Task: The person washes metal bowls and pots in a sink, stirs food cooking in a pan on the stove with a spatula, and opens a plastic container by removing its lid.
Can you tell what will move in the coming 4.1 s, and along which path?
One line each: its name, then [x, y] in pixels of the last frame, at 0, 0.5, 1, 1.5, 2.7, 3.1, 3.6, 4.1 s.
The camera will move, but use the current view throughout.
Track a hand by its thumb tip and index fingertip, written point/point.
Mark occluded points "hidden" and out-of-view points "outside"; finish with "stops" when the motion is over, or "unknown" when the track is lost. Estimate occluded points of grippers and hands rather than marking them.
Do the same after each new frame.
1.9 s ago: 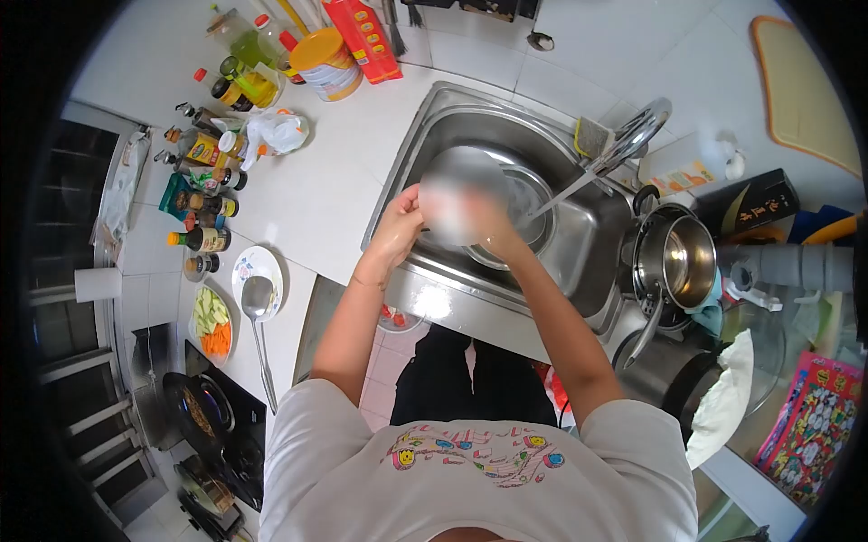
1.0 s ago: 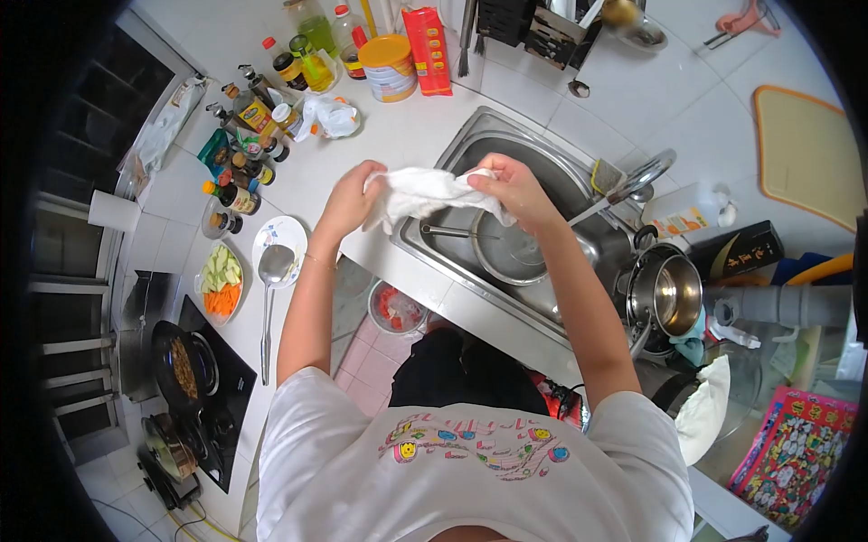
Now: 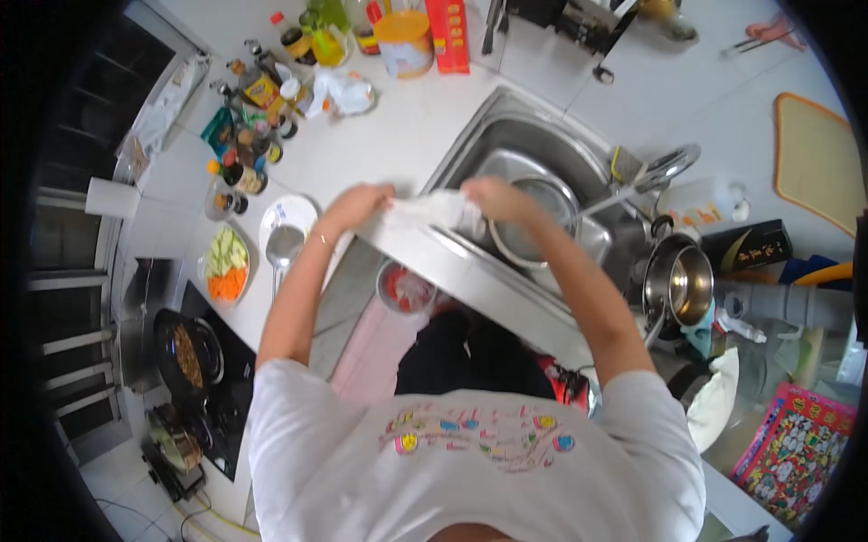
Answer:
white dishcloth: [431, 211] [432, 197] [456, 263] [486, 286] stops
stainless steel bowl: [534, 222] [534, 222] [534, 222] [534, 222] [546, 207] [541, 214] [555, 150] [544, 222]
mesh strainer with metal handle: [528, 224] [528, 224] [528, 224] [535, 215] [542, 208] [544, 224] [586, 218] [582, 214]
left hand: [388, 203]/[386, 202] [356, 225]/[350, 218] [456, 266]/[462, 236] [483, 228]/[483, 208] [504, 212]/[500, 213] [505, 216]/[502, 216] [495, 168]/[500, 133] [503, 215]/[500, 220]
right hand: [468, 199]/[463, 197] [485, 251]/[473, 237] [466, 302]/[463, 270] [552, 245]/[550, 237] [570, 263]/[568, 272] [571, 271]/[565, 279] [588, 278]/[591, 279] [588, 289]/[586, 290]

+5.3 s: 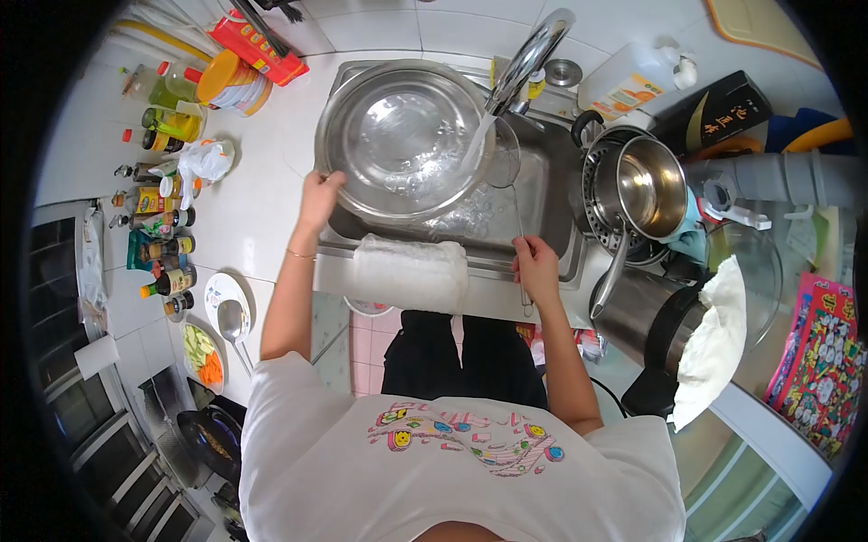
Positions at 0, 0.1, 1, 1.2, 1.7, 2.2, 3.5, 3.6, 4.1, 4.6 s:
stainless steel bowl: [404, 141] [423, 139] [443, 200] [445, 181] [473, 179] [447, 170] [416, 177] [425, 178] [443, 175] [430, 170]
mesh strainer with metal handle: [495, 152] [501, 157] [499, 170] [502, 177] [526, 182] [517, 176] [415, 132] [430, 136] [436, 169] [427, 174]
left hand: [342, 173]/[345, 176] [368, 176]/[371, 178] [389, 203]/[386, 212] [406, 180]/[394, 165] [419, 178]/[429, 145] [376, 177]/[383, 145] [394, 212]/[400, 218] [399, 211]/[405, 215] [408, 201]/[411, 204] [401, 203]/[404, 203]
right hand: [517, 238]/[513, 243] [519, 238]/[515, 244] [526, 245]/[525, 250] [525, 245]/[524, 253] [535, 253]/[531, 258] [531, 249]/[527, 254] [469, 152]/[471, 160] [484, 184]/[476, 176] [518, 248]/[511, 225] [502, 256]/[494, 241]

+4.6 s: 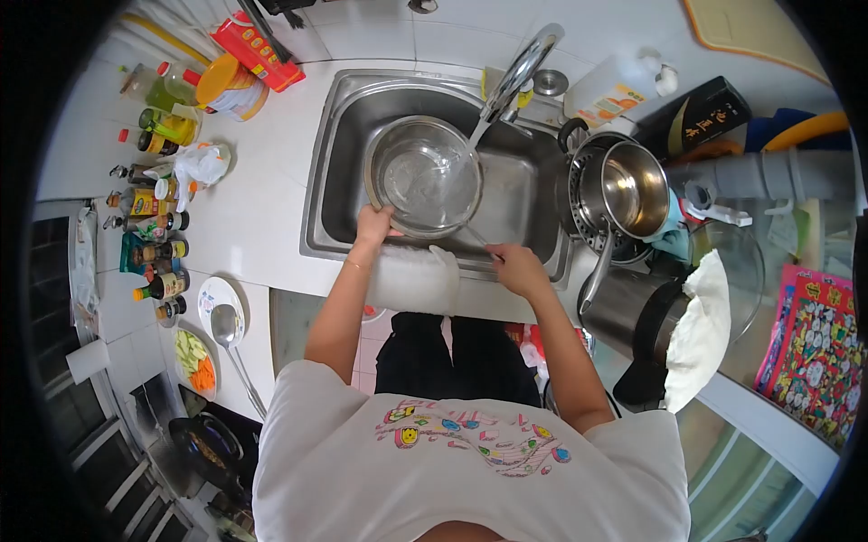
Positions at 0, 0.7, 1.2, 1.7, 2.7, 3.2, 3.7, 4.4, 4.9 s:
stainless steel bowl: [423, 176] [461, 166] [464, 171] [465, 178] [397, 147] [349, 118] [260, 166] [243, 148] [243, 148]
mesh strainer with metal handle: [419, 180] [455, 164] [456, 171] [451, 177] [391, 148] [352, 118] [261, 179] [264, 142] [320, 140]
chrome faucet lever: [519, 130] [519, 130] [519, 130] [518, 126] [485, 129] hidden hidden hidden hidden
left hand: [395, 207]/[397, 208] [417, 185]/[418, 196] [432, 199]/[436, 212] [424, 203]/[426, 213] [355, 186]/[330, 156] [304, 181]/[274, 138] [264, 210]/[267, 213] [298, 161]/[308, 161] [311, 88]/[313, 83]
right hand: [493, 257]/[485, 244] [467, 246]/[467, 221] [416, 253]/[421, 242] [525, 129]/[522, 129] [445, 171]/[422, 167] [394, 139]/[382, 151] [398, 165]/[402, 154] [315, 188]/[316, 146] outside

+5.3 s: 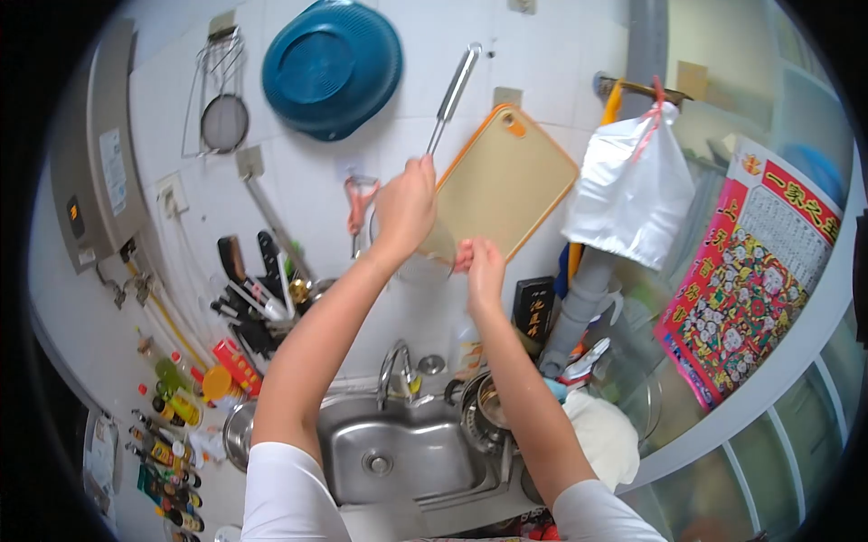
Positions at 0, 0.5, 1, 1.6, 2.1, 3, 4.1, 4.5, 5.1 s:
stainless steel bowl: [241, 436] [241, 436] [241, 436] [241, 436] [273, 441] [312, 443] [420, 443] [426, 429] [491, 426]
mesh strainer with metal handle: [414, 244] [491, 151] [509, 161] [509, 161] [509, 161] hidden hidden hidden hidden
steel saucepan with long handle: [496, 402] [496, 402] [496, 402] [496, 402] [496, 402] [496, 402] [502, 399] [497, 373] [500, 389]
left hand: [432, 164]/[421, 179] [513, 82]/[502, 96] [487, 123]/[479, 125] [270, 470]/[285, 484] [272, 479]/[265, 473] [294, 482]/[274, 461] [389, 468]/[393, 469] [394, 450]/[399, 454] [476, 423]/[479, 427]
right hand: [478, 236]/[462, 244] [485, 258]/[474, 270] [426, 289]/[419, 303] [334, 434]/[336, 434] [372, 454]/[371, 456] [396, 459]/[400, 456] [501, 452]/[496, 453] [505, 452]/[496, 449] [500, 469]/[496, 465]

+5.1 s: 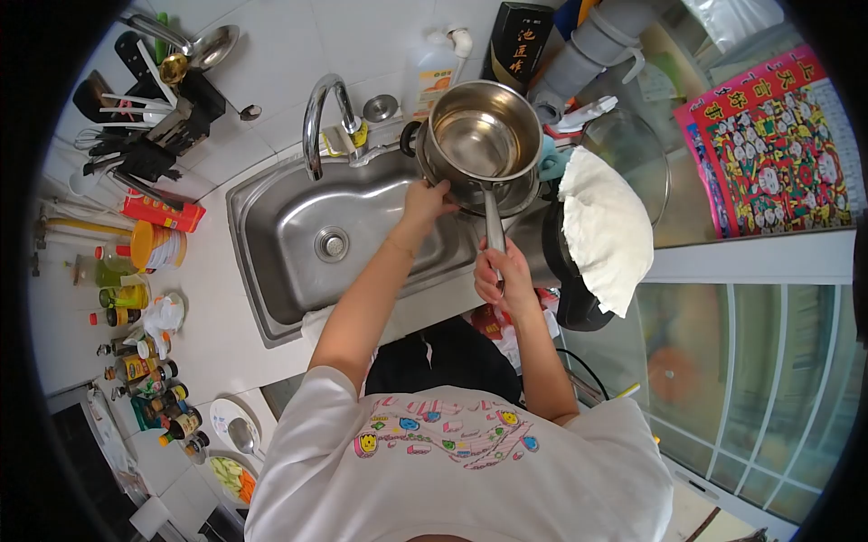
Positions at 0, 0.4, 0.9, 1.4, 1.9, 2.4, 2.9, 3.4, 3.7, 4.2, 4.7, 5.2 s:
steel saucepan with long handle: [483, 133] [485, 129] [392, 206] [312, 230] [318, 224] [320, 226] [329, 233] [333, 229] [335, 230] [336, 241] [339, 244] [347, 246]
chrome faucet lever: hidden hidden hidden [349, 156] [364, 158] stops
left hand: [447, 180]/[452, 185] [439, 195]/[424, 201] [386, 248]/[420, 253] [315, 273]/[324, 277] [318, 265]/[327, 274] [321, 267]/[329, 275] [330, 279]/[335, 290] [327, 276]/[328, 288] [326, 278]/[328, 284] [330, 285]/[338, 294] [328, 284]/[334, 296] [328, 276]/[336, 294]
right hand: [491, 251]/[485, 244] [496, 255]/[489, 248] [447, 336]/[441, 328] [343, 164]/[336, 150] [371, 159]/[366, 146] [374, 172]/[368, 162] [343, 232]/[337, 216] [344, 227]/[339, 214] [352, 264]/[354, 261] [338, 225]/[336, 218] [347, 230]/[344, 224] [328, 227]/[327, 225]

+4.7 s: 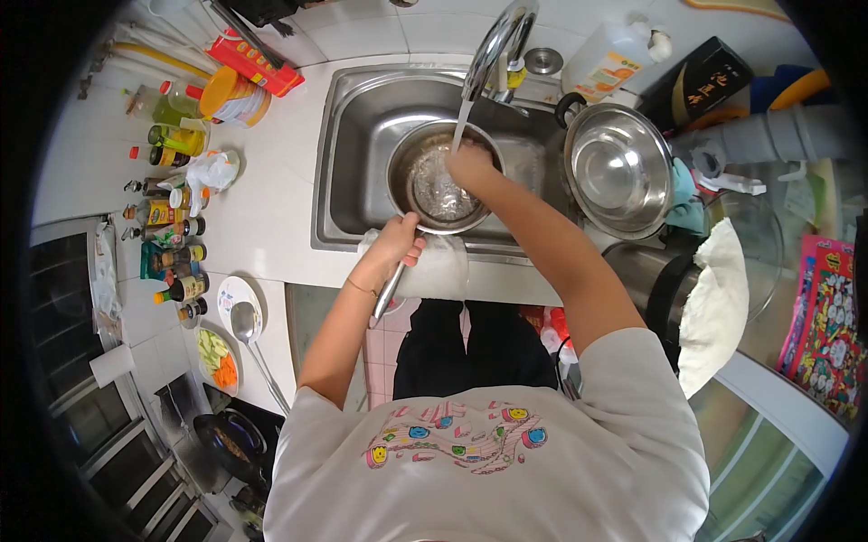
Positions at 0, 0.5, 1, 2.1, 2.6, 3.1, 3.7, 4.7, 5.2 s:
steel saucepan with long handle: [443, 176] [451, 183] [441, 180] [430, 164] [412, 156] [375, 121] [348, 109] [365, 134] [360, 135]
yellow and gray sponge: [482, 65] [482, 65] [482, 65] [482, 65] [482, 65] [482, 65] [482, 65] [488, 111] [470, 72]
chrome faucet lever: [517, 108] [517, 108] [517, 108] [508, 102] [481, 112] hidden hidden hidden hidden
left hand: [416, 215]/[417, 230] [421, 207]/[420, 229] [416, 199]/[412, 226] [406, 200]/[401, 216] [402, 196]/[395, 209] [360, 195]/[335, 185] [316, 191]/[294, 173] [334, 205]/[313, 187] [338, 209]/[314, 193]
right hand: [457, 166]/[456, 157] [438, 153]/[437, 151] [443, 134]/[451, 149] [508, 113]/[511, 104] [493, 141]/[489, 139] [432, 157]/[421, 156] [422, 126]/[420, 143] [514, 105]/[518, 93] [488, 107]/[495, 88]

